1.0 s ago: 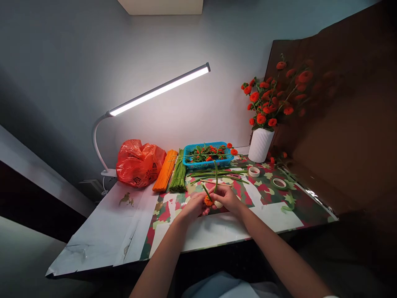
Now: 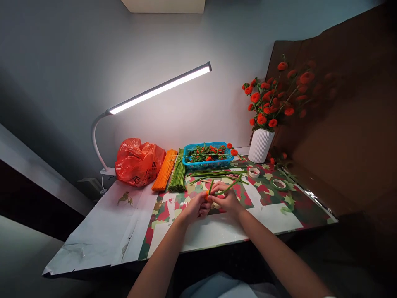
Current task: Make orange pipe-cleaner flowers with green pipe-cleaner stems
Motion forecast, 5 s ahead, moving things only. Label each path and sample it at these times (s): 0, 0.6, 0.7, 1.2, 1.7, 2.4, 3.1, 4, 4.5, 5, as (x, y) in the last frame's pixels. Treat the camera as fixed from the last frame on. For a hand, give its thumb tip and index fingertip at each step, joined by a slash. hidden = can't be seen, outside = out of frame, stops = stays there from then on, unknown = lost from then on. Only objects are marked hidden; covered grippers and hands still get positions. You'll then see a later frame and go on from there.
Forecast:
orange pipe-cleaner flower with green stem: (208, 196) (209, 194) (208, 194) (209, 196) (208, 193) (211, 194) (214, 194) (209, 187) (210, 189) (209, 191)
left hand: (209, 193)/(207, 201) (210, 192)/(207, 201) (209, 191)/(205, 201) (211, 193)/(206, 202) (210, 190)/(207, 197) (209, 190)/(211, 195) (212, 198)/(216, 194) (210, 191)/(206, 190) (209, 193)/(210, 190) (209, 193)/(211, 190)
right hand: (208, 197)/(211, 196) (209, 196)/(207, 197) (210, 196)/(207, 199) (209, 198)/(208, 199) (209, 195)/(210, 198) (213, 191)/(216, 200) (213, 190)/(218, 196) (211, 190)/(213, 188) (212, 191)/(210, 189) (212, 192)/(210, 192)

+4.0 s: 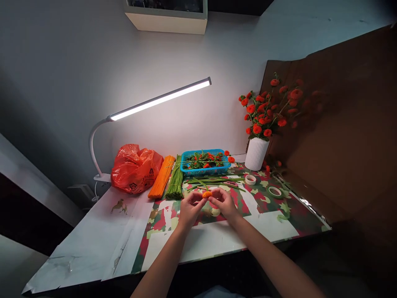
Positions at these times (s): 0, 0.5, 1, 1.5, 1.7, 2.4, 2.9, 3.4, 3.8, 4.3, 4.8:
orange pipe-cleaner flower with green stem: (207, 194) (208, 196) (207, 198) (209, 196) (209, 196) (209, 198) (208, 199) (209, 195) (209, 200) (208, 204) (210, 198)
left hand: (208, 198)/(204, 197) (207, 200)/(208, 197) (207, 201)/(209, 197) (209, 201)/(208, 195) (208, 200)/(208, 197) (207, 200)/(208, 200) (210, 202)/(207, 196) (208, 200)/(207, 194) (209, 202)/(207, 201) (211, 207)/(205, 208) (207, 200)/(210, 194)
right hand: (209, 197)/(211, 195) (210, 198)/(208, 196) (210, 199)/(208, 199) (210, 198)/(210, 195) (211, 199)/(212, 194) (211, 200)/(214, 197) (211, 199)/(211, 196) (210, 198)/(207, 194) (208, 202)/(207, 200) (210, 208)/(211, 205) (213, 198)/(211, 196)

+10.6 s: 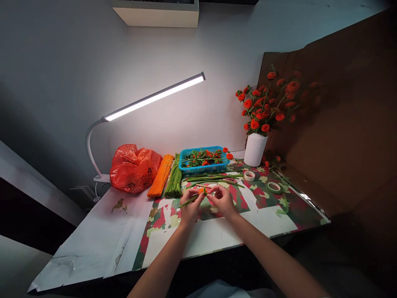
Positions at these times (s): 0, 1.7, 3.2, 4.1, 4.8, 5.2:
orange pipe-cleaner flower with green stem: (203, 191) (210, 203) (207, 198) stops
left hand: (204, 193)/(199, 194) (209, 195)/(214, 195) (209, 198)/(208, 196) stops
right hand: (207, 195)/(211, 193) (207, 195)/(204, 195) (213, 201)/(212, 201) (211, 197)/(217, 191) stops

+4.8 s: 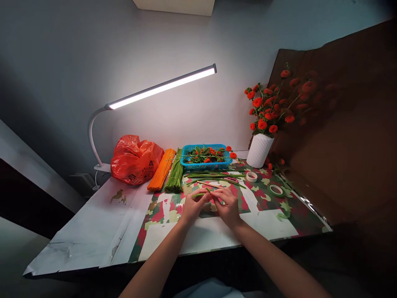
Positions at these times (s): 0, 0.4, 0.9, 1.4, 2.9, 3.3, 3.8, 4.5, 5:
orange pipe-cleaner flower with green stem: (209, 193) (210, 193) (207, 189) (205, 187) (200, 187) (202, 189) (206, 189) (208, 193) (209, 199)
left hand: (210, 194)/(210, 194) (209, 192)/(209, 193) (209, 194)/(208, 195) (205, 190)/(204, 194) (199, 188)/(197, 190) (203, 188)/(202, 189) (207, 193)/(205, 194) (207, 191)/(205, 190) (209, 194)/(206, 195)
right hand: (214, 195)/(208, 195) (214, 194)/(213, 194) (211, 193)/(219, 198) (208, 191)/(219, 195) (200, 192)/(203, 197) (207, 192)/(206, 193) (208, 191)/(212, 198) (209, 186)/(209, 191) (212, 195)/(211, 201)

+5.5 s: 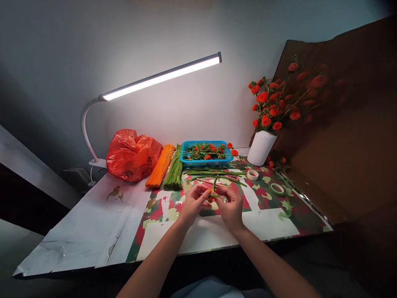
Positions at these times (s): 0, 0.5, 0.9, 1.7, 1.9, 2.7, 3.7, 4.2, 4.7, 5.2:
right hand: (213, 193)/(214, 190) (217, 195)/(209, 193) (212, 194)/(213, 193) (211, 193)/(209, 196) (211, 192)/(209, 195) (209, 194)/(205, 190) (213, 193)/(212, 191) (215, 194)/(214, 194) (216, 192)/(215, 193) (216, 197)/(213, 198)

